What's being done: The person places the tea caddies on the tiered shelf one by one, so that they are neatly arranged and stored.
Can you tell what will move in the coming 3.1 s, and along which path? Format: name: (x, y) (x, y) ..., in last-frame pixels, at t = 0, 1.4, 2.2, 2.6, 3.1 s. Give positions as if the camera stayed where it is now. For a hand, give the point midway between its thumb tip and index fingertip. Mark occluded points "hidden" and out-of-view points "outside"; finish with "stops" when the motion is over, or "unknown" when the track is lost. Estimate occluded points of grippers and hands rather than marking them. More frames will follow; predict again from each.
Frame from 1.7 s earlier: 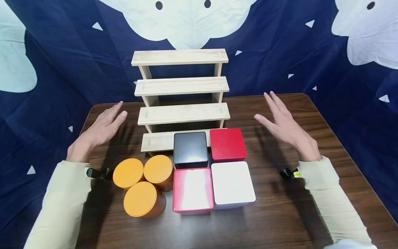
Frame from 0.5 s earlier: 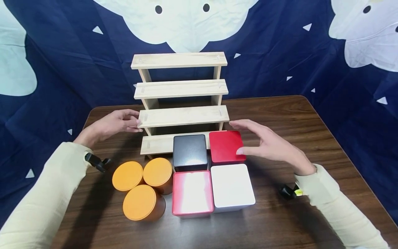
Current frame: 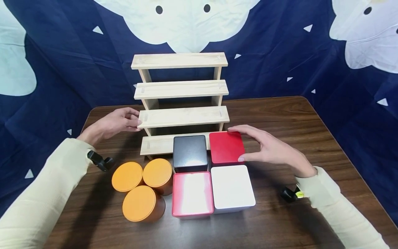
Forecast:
red square tea tin: (227, 149) (227, 148) (237, 143) (239, 140) (243, 113)
right hand: (229, 145) (231, 147) (243, 138) (246, 130) (255, 99)

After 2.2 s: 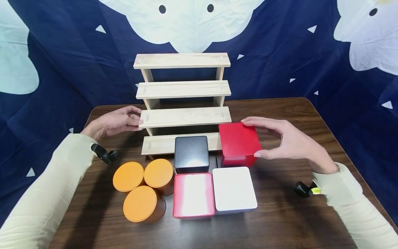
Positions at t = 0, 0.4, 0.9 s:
red square tea tin: (239, 145) (241, 141) (246, 114)
right hand: (246, 139) (249, 132) (259, 100)

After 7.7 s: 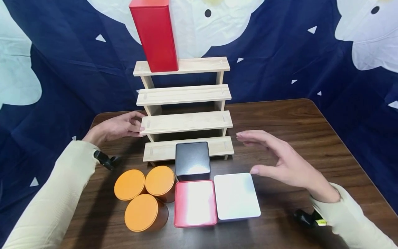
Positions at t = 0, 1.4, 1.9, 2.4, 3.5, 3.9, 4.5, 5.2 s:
white square tea tin: (236, 197) (236, 197) (236, 197) (237, 198) (243, 163) (241, 135) (231, 89) (220, 54)
right hand: (242, 154) (246, 194) (244, 195) (245, 195) (255, 154) (255, 123) (245, 67) (233, 26)

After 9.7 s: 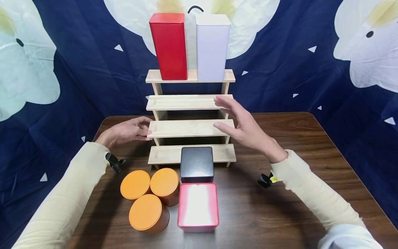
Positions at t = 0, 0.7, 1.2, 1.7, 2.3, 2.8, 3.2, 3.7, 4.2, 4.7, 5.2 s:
black square tea tin: (197, 165) (197, 165) (197, 165) (197, 165) (199, 162) (202, 154) (199, 139) (190, 122) (182, 112) (175, 112) (172, 111)
right hand: (212, 110) (199, 147) (199, 161) (201, 161) (204, 158) (209, 144) (207, 129) (199, 109) (189, 97) (180, 94) (176, 91)

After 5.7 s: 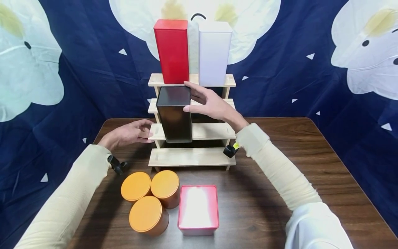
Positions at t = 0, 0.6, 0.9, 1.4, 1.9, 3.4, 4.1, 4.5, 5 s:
right hand: (179, 94) (179, 93) (181, 93) (188, 95) (197, 106) (206, 166) (206, 191) (208, 202) (204, 208)

